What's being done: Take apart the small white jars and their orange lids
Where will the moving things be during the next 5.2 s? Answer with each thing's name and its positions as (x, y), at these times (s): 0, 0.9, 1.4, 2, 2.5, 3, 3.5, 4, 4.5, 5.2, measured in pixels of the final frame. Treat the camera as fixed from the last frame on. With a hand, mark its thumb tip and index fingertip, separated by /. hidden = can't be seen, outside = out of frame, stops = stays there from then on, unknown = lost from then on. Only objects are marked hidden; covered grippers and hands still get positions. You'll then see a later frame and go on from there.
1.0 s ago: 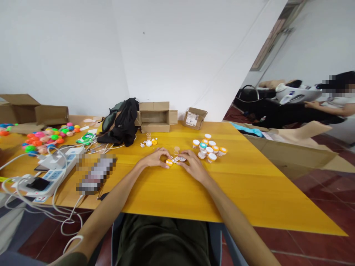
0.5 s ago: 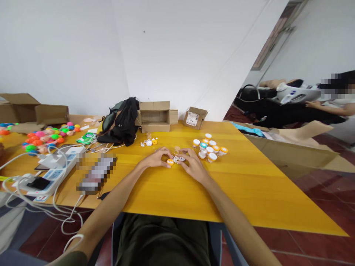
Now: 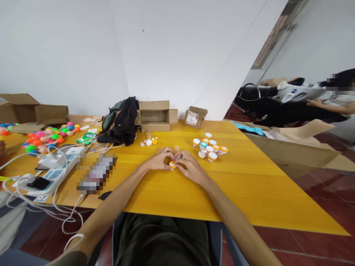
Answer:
left hand: (175, 171)/(174, 164) (175, 172)/(174, 165) (175, 172)/(175, 165) (175, 172)/(174, 165) (175, 171)/(174, 165) (174, 171)/(175, 165) (175, 171)/(175, 164) (174, 171)/(176, 165) (175, 173)/(176, 165) (149, 145)/(152, 146)
right hand: (175, 164)/(172, 167) (174, 165)/(171, 168) (176, 164)/(170, 167) (177, 164)/(171, 167) (174, 166)/(170, 166) (173, 166)/(170, 167) (173, 166)/(169, 165) (179, 162)/(172, 163) (185, 156)/(180, 159) (183, 156)/(178, 159)

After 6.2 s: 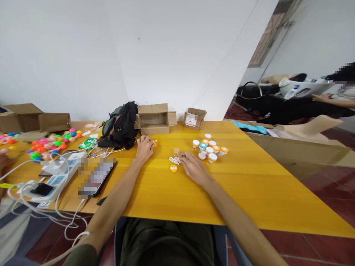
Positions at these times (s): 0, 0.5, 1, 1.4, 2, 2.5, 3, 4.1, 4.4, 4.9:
orange jar lid: (174, 168) (174, 168) (174, 168) (174, 168) (174, 168) (173, 167) (176, 161) stops
left hand: (152, 145)/(154, 148) (151, 146)/(154, 148) (170, 163)/(171, 162) (175, 168)/(175, 170) (173, 167)/(174, 171) (175, 165)/(174, 169) (177, 159)/(176, 163) (177, 164)/(177, 164) (179, 168)/(178, 165) (178, 163)/(176, 163)
right hand: (181, 160)/(177, 164) (181, 160)/(176, 164) (181, 163)/(176, 166) (181, 165)/(176, 168) (178, 163)/(175, 165) (177, 162)/(176, 164) (173, 164)/(174, 161) (174, 165)/(175, 163) (174, 164)/(175, 162) (176, 162)/(175, 162)

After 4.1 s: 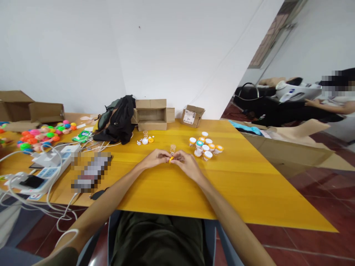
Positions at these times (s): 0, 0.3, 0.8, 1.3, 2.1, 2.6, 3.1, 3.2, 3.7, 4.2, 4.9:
orange jar lid: (171, 159) (171, 158) (171, 157) (172, 160) (173, 165) stops
left hand: (172, 160)/(172, 160) (175, 164)/(173, 161) (174, 159)/(172, 159) (170, 161)/(172, 162) (170, 168)/(172, 169) (171, 169)/(168, 169) (171, 166)/(172, 169) (171, 164)/(172, 169) (169, 158)/(170, 162) (169, 158)/(171, 162) (172, 171)/(172, 166)
right hand: (169, 161)/(171, 159) (170, 160)/(171, 158) (171, 159)/(171, 158) (174, 161)/(174, 162) (174, 169)/(175, 166) (172, 168)/(173, 169) (172, 168)/(172, 169) (173, 165)/(173, 167) (178, 159)/(175, 161) (177, 161)/(174, 164) (177, 159)/(172, 162)

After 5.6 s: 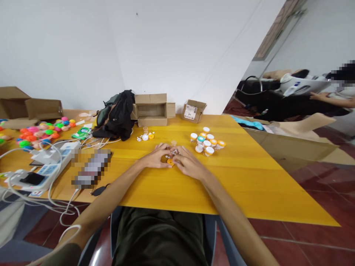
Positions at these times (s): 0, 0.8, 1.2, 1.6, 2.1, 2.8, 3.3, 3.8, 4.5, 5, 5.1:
left hand: (171, 167)/(171, 162) (169, 159)/(171, 159) (170, 158)/(170, 161) (173, 158)/(174, 160) (175, 160)/(175, 163) (175, 160)/(176, 162) (174, 160)/(175, 162) (175, 160)/(176, 163) (171, 155)/(172, 157) (173, 155)/(174, 149) (177, 165)/(175, 145)
right hand: (172, 162)/(171, 166) (179, 161)/(178, 162) (179, 160)/(177, 162) (179, 158)/(177, 160) (179, 159)/(176, 161) (179, 159)/(176, 161) (180, 159)/(177, 161) (179, 159)/(176, 160) (179, 159)/(176, 161) (179, 158)/(177, 159) (179, 155)/(179, 156)

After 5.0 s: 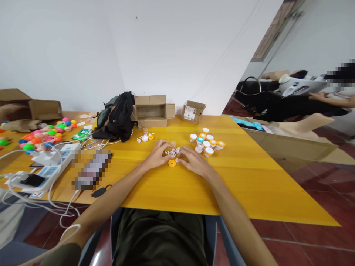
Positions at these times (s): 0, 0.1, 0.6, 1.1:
left hand: (173, 156)/(174, 149) (177, 166)/(175, 145) (182, 164)/(180, 147) (180, 156)/(182, 144)
right hand: (178, 159)/(177, 159) (179, 156)/(179, 157) (177, 144)/(174, 144) (177, 139)/(173, 142)

